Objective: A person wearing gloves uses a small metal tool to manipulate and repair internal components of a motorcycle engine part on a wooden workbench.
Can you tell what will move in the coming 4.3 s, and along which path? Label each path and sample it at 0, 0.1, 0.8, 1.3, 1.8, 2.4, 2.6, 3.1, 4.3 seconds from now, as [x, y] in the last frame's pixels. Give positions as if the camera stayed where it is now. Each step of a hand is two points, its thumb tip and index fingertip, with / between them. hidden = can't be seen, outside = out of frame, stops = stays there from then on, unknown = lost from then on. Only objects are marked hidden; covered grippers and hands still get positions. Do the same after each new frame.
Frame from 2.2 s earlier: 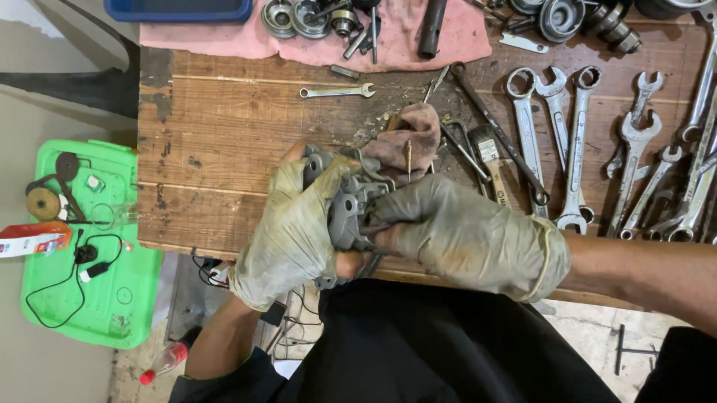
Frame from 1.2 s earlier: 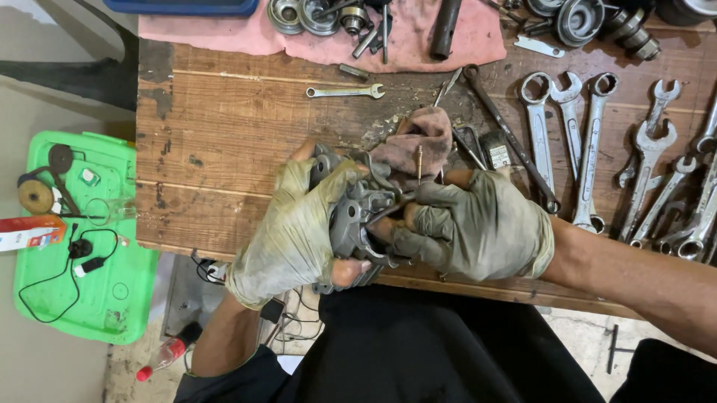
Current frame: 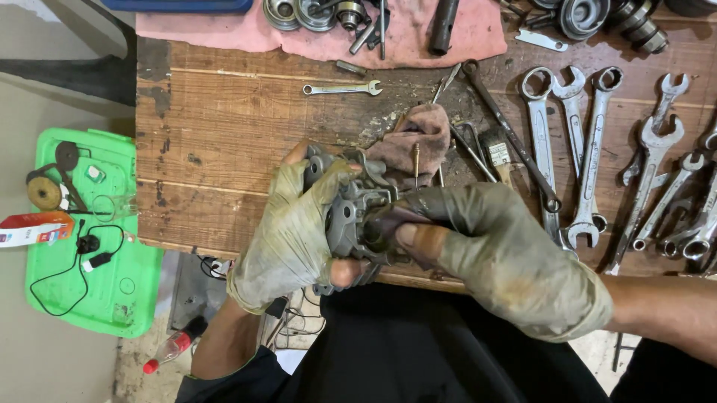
grey metal cylinder head: [345, 218] [347, 219] [339, 221] [342, 218] [350, 222] [355, 214] [349, 210] [358, 213] [338, 203]
small piece of dark brown sandpaper: [392, 224] [418, 238] [363, 238] [376, 209] [383, 239] [377, 163] [362, 178] [469, 160] [449, 199]
left hand: [365, 274]/[346, 159] [359, 280]/[336, 151] [347, 280]/[348, 172] [357, 284]/[322, 139] [369, 281]/[364, 167] [356, 240]/[364, 149] [351, 242]/[359, 145] [349, 257]/[348, 146] [317, 241]/[346, 144]
right hand: [399, 234]/[377, 223] [407, 241]/[383, 225] [391, 244]/[365, 246] [416, 196]/[384, 217] [387, 249]/[375, 250] [411, 179]/[378, 181] [400, 171]/[387, 172] [457, 172]/[440, 141] [442, 151]/[435, 123]

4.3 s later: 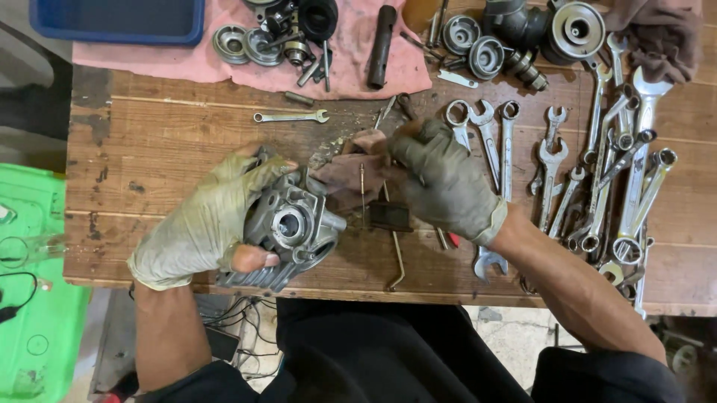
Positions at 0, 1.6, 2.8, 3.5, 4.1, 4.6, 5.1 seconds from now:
grey metal cylinder head: [285, 224] [275, 222] [259, 226] [261, 230] [263, 231] [270, 228] [254, 223]
dirty pink rag: [355, 170] [349, 165] [290, 230] [300, 243] [351, 218] [371, 220] [296, 239]
left hand: [264, 261]/[290, 170] [268, 265]/[295, 164] [257, 275]/[295, 176] [256, 278]/[261, 163] [255, 282]/[287, 184] [271, 277]/[289, 179] [248, 278]/[285, 179]
right hand: [377, 173]/[369, 149] [372, 166]/[375, 134] [295, 235]/[317, 233] [325, 266]/[283, 234] [380, 227]/[380, 169] [393, 223]/[400, 202] [292, 266]/[275, 239]

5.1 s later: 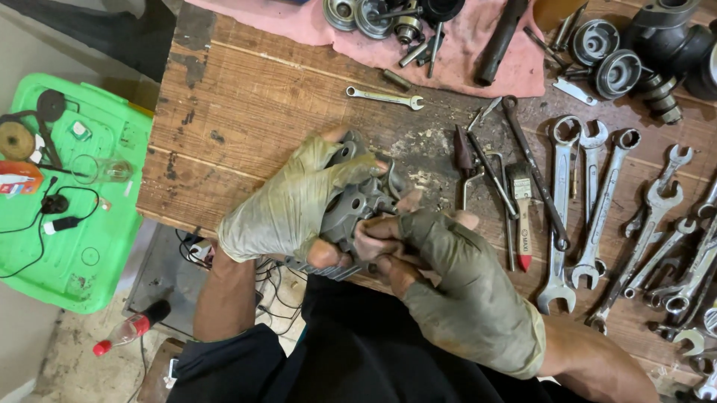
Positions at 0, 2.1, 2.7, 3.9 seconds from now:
grey metal cylinder head: [345, 207] [352, 209] [353, 209] [356, 217]
dirty pink rag: [381, 233] [401, 217] [395, 219] [493, 157]
left hand: [333, 264]/[381, 167] [343, 268]/[382, 172] [348, 267]/[380, 174] [360, 286]/[385, 194]
right hand: [375, 261]/[365, 229] [407, 261]/[381, 254] [444, 228]/[329, 268] [400, 343]/[378, 333]

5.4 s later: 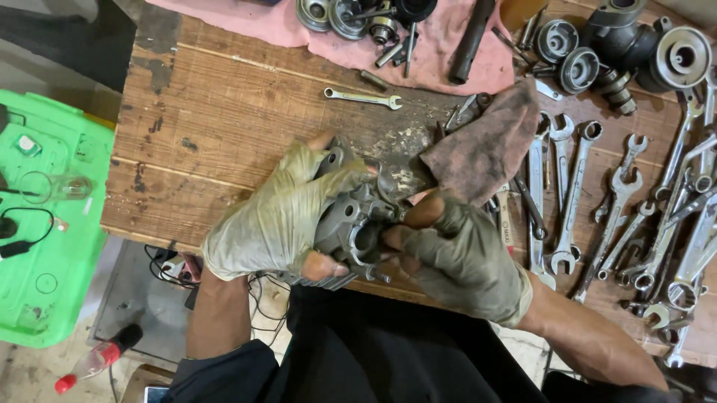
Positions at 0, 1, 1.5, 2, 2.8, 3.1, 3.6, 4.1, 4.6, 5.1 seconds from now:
grey metal cylinder head: [345, 221] [340, 219] [338, 219] [352, 219] [307, 204] [309, 198] [316, 196] [318, 204] [323, 205] [317, 196]
small piece of dark brown sandpaper: hidden [365, 249] [368, 243] [388, 259] [353, 238] [355, 231] [352, 236] [351, 235] [371, 238] outside
left hand: [338, 274]/[368, 170] [334, 285]/[372, 184] [325, 287]/[371, 186] [347, 291]/[376, 178] [307, 273]/[335, 164] [312, 271]/[338, 171] [333, 265]/[342, 165] [314, 276]/[348, 180] [309, 277]/[357, 176] [305, 260]/[349, 163]
right hand: [406, 239]/[413, 236] [397, 264]/[352, 245] [405, 248]/[360, 229] [425, 274]/[374, 243] [371, 247]/[339, 225] [385, 233]/[342, 220] [368, 243]/[356, 238] [387, 217]/[346, 209] [395, 249]/[356, 243] outside

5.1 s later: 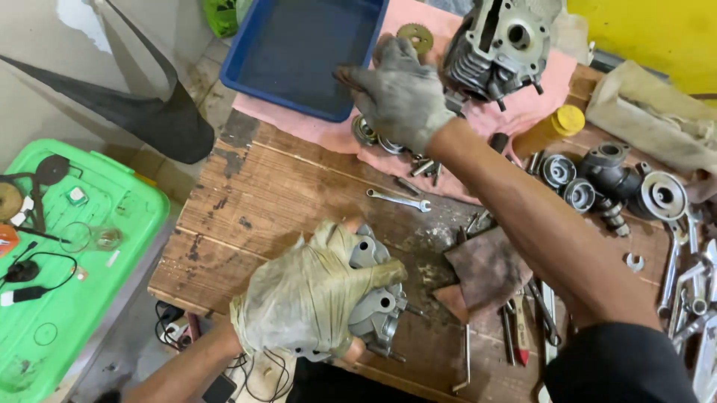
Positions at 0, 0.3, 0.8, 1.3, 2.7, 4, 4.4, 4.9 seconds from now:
small piece of dark brown sandpaper: [345, 78] [316, 51] [356, 157] [424, 336] [397, 328] [404, 329] stops
right hand: [355, 92]/[340, 74] [323, 58]/[312, 43] [356, 61]/[351, 54] [448, 354]/[420, 315] [421, 330]/[384, 324] [406, 348]/[386, 350] [437, 329]/[387, 321] [415, 349]/[387, 337]

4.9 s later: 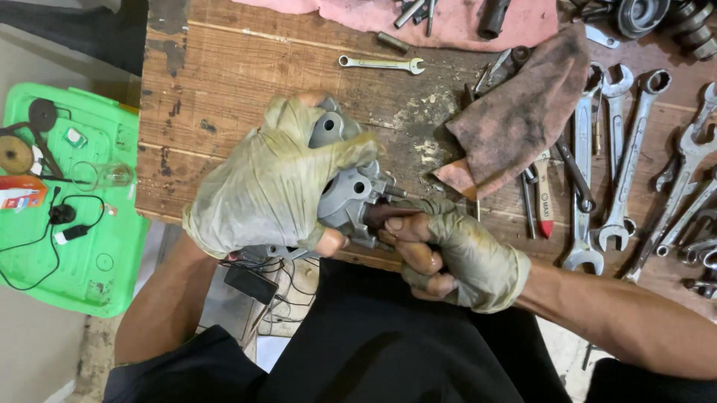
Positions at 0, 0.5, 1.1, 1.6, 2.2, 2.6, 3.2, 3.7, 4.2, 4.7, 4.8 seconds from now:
grey metal cylinder head: [339, 182] [340, 189] [347, 190] [348, 188] [342, 185] [354, 189] [353, 192] [345, 194] [342, 186] stops
small piece of dark brown sandpaper: [387, 213] [382, 216] [386, 222] [392, 220] [388, 210] [396, 229] [401, 220] [388, 228] [389, 220] [381, 214] [380, 228]
left hand: [335, 254]/[376, 148] [331, 259]/[375, 160] [333, 262]/[383, 164] [340, 264]/[385, 158] [336, 256]/[379, 154] [345, 264]/[393, 163] [338, 274]/[391, 168] [335, 270]/[383, 173] [343, 262]/[377, 158] [346, 259]/[372, 156] [348, 252]/[375, 152]
right hand: [399, 233]/[369, 225] [415, 220]/[365, 207] [418, 224]/[373, 210] [396, 239]/[378, 240] [409, 217]/[376, 204] [402, 242]/[372, 227] [409, 226]/[380, 207] [407, 241]/[377, 219] [391, 235]/[361, 226] [400, 226]/[379, 213] [404, 239]/[366, 210]

